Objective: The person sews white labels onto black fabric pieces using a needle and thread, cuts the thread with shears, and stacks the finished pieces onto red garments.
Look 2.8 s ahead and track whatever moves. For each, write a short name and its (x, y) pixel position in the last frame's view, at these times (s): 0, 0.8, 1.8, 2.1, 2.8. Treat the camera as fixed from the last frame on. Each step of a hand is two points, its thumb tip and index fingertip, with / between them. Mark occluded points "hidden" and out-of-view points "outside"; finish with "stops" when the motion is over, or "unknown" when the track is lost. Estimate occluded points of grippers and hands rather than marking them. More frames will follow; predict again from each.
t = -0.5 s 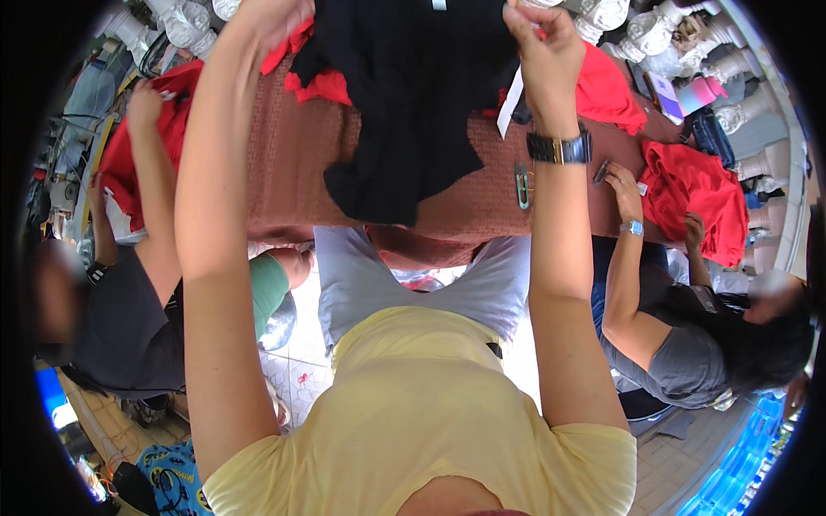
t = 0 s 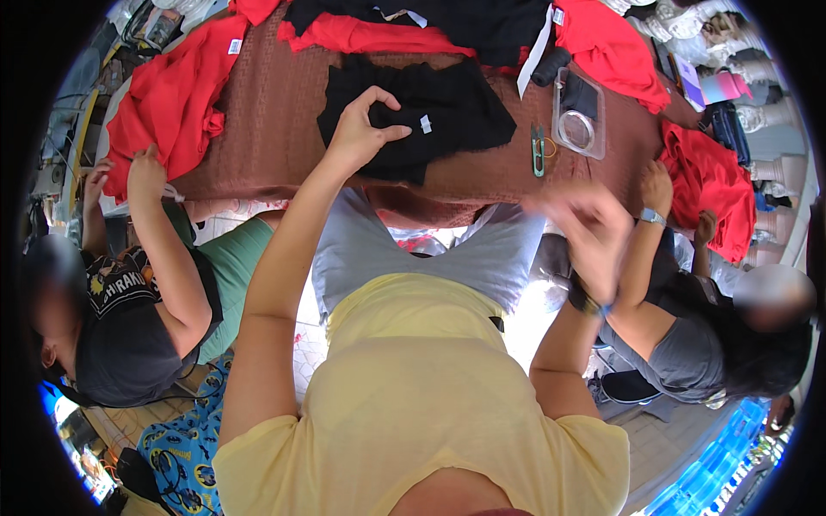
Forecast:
sewing needle with thread: hidden (487, 89) (458, 144) (458, 149) (453, 149)
left hand: (397, 122)/(404, 113) (452, 114)/(459, 65) (457, 150)/(466, 83) (455, 149)/(462, 87) (449, 151)/(448, 86)
right hand: (553, 209)/(557, 206) (487, 96)/(482, 95) (466, 157)/(454, 141) stops

